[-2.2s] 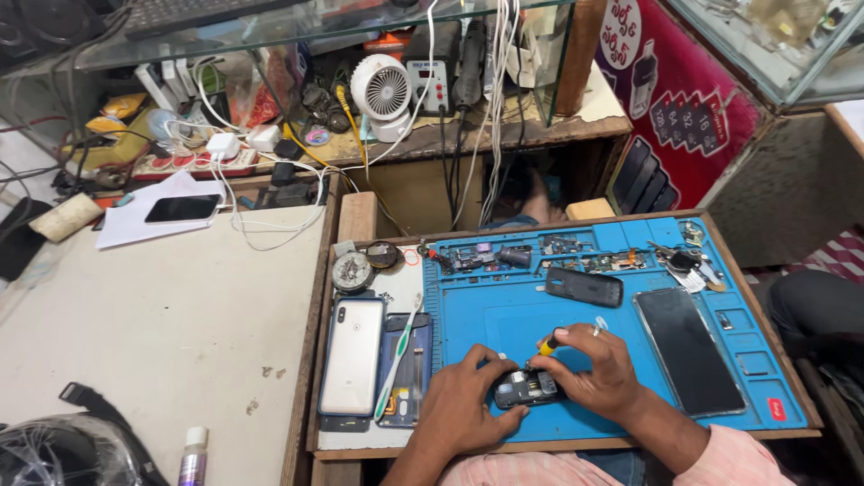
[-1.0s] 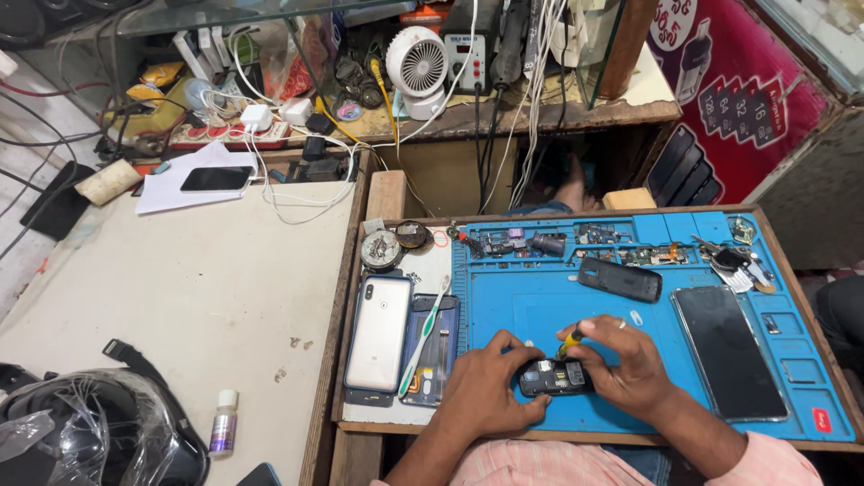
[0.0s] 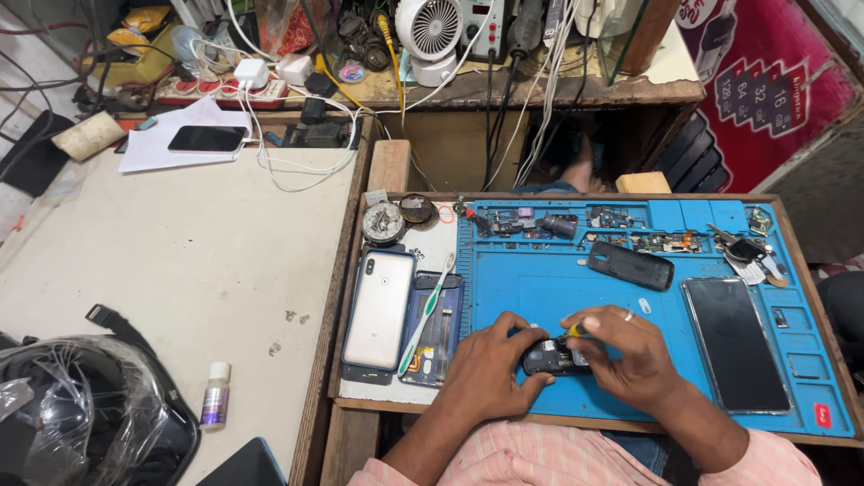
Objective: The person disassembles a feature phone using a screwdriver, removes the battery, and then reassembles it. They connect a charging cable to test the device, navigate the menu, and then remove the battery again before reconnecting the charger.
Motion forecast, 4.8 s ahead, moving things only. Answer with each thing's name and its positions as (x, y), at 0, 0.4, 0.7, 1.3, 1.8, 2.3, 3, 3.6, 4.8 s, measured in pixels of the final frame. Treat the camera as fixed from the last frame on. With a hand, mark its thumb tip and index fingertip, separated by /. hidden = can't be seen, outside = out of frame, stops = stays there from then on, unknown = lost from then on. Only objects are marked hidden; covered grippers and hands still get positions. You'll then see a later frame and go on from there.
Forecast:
small black feature phone with open back: (553, 358) (558, 357) (558, 359) (586, 361) (587, 354) (582, 338) (551, 363) (518, 392) (518, 392)
yellow and black screwdriver: (574, 331) (591, 323) (594, 329) (670, 316) (627, 348) (655, 345) (654, 401) (544, 392) (595, 330)
left hand: (548, 384)/(543, 336) (553, 383)/(548, 335) (565, 386)/(557, 340) (574, 381)/(565, 336) (577, 375)/(569, 329) (560, 362)/(552, 318) (536, 395)/(525, 346) (388, 352)/(349, 326) (375, 377)/(344, 348)
right hand: (569, 344)/(585, 316) (574, 342)/(611, 313) (582, 344)/(621, 318) (648, 323)/(708, 297) (610, 365)/(646, 325) (637, 354)/(687, 332) (642, 387)/(650, 368) (544, 394)/(526, 368) (579, 331)/(566, 313)

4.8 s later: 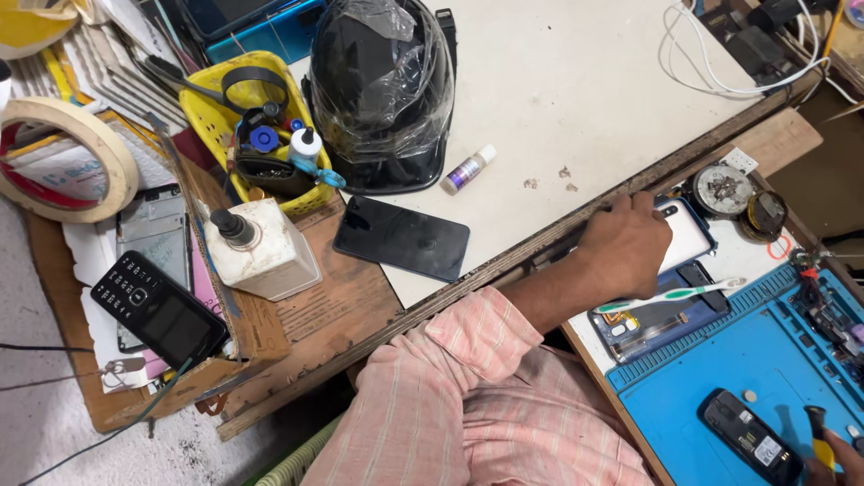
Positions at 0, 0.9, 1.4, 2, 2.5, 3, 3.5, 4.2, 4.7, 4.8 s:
yellow and black screwdriver: (822, 450) (796, 429) (791, 433) (784, 437) (774, 439) (762, 440) (744, 436) (724, 432) (741, 457) (741, 452)
square white plastic bottle with black cap: (262, 248) (262, 248) (262, 248) (262, 248) (262, 248) (262, 248) (262, 248) (391, 228) (375, 246) (362, 245)
left hand: (639, 275)/(637, 227) (638, 262)/(639, 224) (635, 281)/(633, 255) (651, 293)/(656, 257) (613, 275)/(650, 143) (533, 203)/(528, 122) (469, 220)/(456, 169) (437, 209)/(431, 145) (374, 199)/(380, 177) (321, 194)/(319, 171)
right hand: (801, 431)/(810, 408) (794, 443)/(809, 426) unknown

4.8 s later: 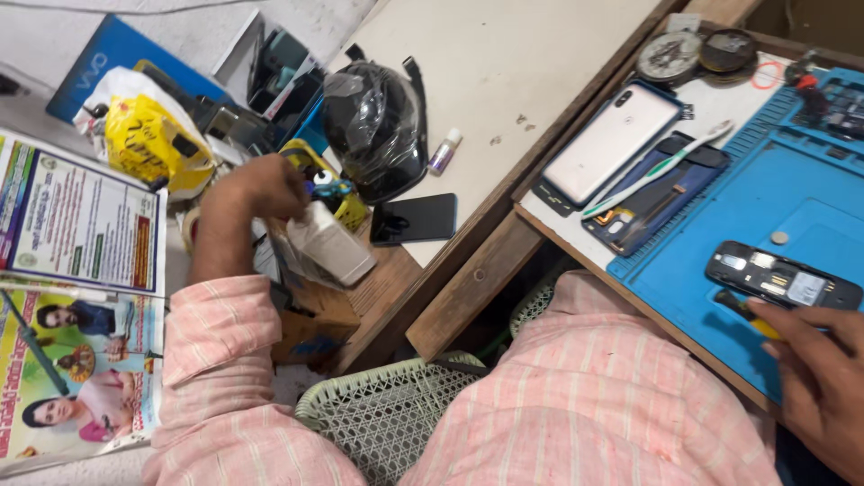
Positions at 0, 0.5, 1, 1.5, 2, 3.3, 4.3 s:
yellow and black screwdriver: (761, 325) (766, 323) (690, 300) (794, 305) (863, 276) outside (847, 262)
black keypad phone with red battery: (226, 319) (226, 319) (222, 270) (213, 170) (823, 87) outside (811, 188)
left hand: (306, 222)/(304, 208) (250, 220)/(235, 217) (260, 175)/(242, 168) (352, 122)/(322, 103) (776, 110)/(774, 41) (796, 263)/outside (815, 225)/(832, 113)
right hand: (772, 341)/(756, 303) (770, 330)/(754, 303) (731, 357)/(692, 291) (773, 324)/(798, 259) (836, 289)/outside outside (799, 262)/(829, 219)

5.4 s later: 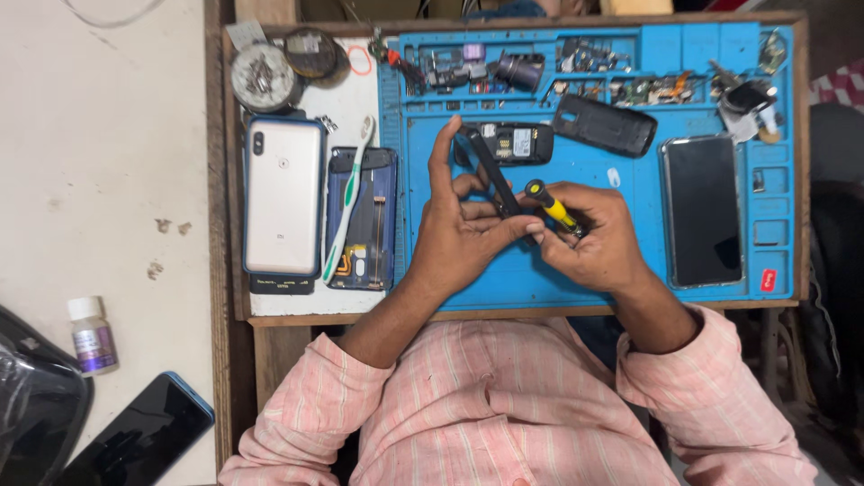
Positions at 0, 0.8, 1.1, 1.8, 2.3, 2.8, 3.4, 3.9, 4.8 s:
yellow and black screwdriver: (558, 212) (711, 118) (701, 92) (703, 11) (679, 17) (656, 40) (507, 226) hidden hidden
black keypad phone with red battery: (491, 175) (486, 188) (496, 200) (492, 214) (490, 215) (433, 174) (456, 168) (480, 169) (473, 179)
dark gray phone back cover with camera cutouts: hidden (637, 105) (620, 109) (592, 131) stops
wooden work tray with blue repair mat: (520, 169) (520, 169) (520, 169) (537, 179) (527, 181) (507, 191) stops
left hand: (532, 222)/(449, 123) (489, 220)/(475, 141) (495, 221)/(499, 163) (498, 226)/(498, 172) (497, 224)/(493, 172) (425, 178)/(451, 160) (460, 191)/(429, 142) (501, 243)/(420, 134) (490, 248)/(413, 140)
right hand: (543, 231)/(526, 199) (706, 146)/(699, 111) (717, 114)/(705, 93) (683, 24)/(680, 21) (657, 31)/(653, 29) (629, 72)/(624, 64) (492, 196)/(488, 177) (508, 193)/(503, 184) (496, 201)/(490, 192)

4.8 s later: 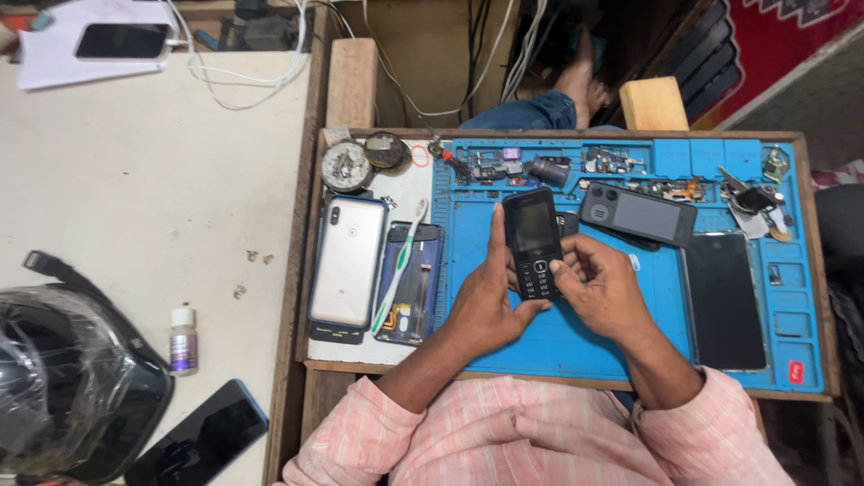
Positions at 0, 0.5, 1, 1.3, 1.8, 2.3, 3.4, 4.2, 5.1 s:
black keypad phone with red battery: (535, 244) (529, 249) (528, 247) (529, 246) (531, 246) (530, 242) (536, 236) (535, 234) (491, 218)
bunch of white charging cables: (527, 51) (527, 51) (527, 51) (527, 51) (527, 51) (527, 51) (527, 51) (527, 51) outside
left hand: (546, 307)/(488, 207) (543, 310)/(482, 210) (544, 312)/(482, 210) (545, 311)/(482, 208) (546, 308)/(484, 206) (545, 306)/(483, 203) (551, 298)/(493, 196) (551, 279)/(496, 191) (515, 256)/(500, 217)
right hand: (553, 266)/(548, 257) (547, 267)/(543, 262) (547, 268)/(542, 261) (549, 266)/(543, 258) (551, 265)/(544, 257) (548, 262)/(544, 255) (556, 257)/(554, 247) (552, 258)/(548, 246) (525, 50)/(506, 27)

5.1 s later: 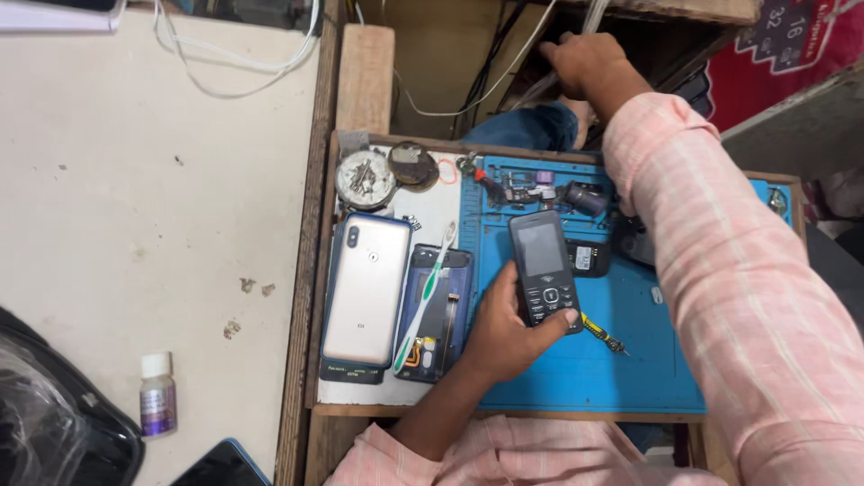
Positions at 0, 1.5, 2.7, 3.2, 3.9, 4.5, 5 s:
black keypad phone with red battery: (544, 270) outside (419, 16) (418, 38) (424, 42) (437, 50) (453, 45)
bunch of white charging cables: (589, 27) outside (677, 60) (703, 80) (743, 76) (674, 88) hidden
left hand: (573, 316)/(554, 269) outside outside (456, 24)/(445, 25) (458, 30)/(449, 38) (475, 38)/(462, 44) (473, 24)/(468, 20)
right hand: (563, 81)/(544, 55) (597, 145)/(628, 61) (789, 82)/(779, 60) outside outside outside unknown

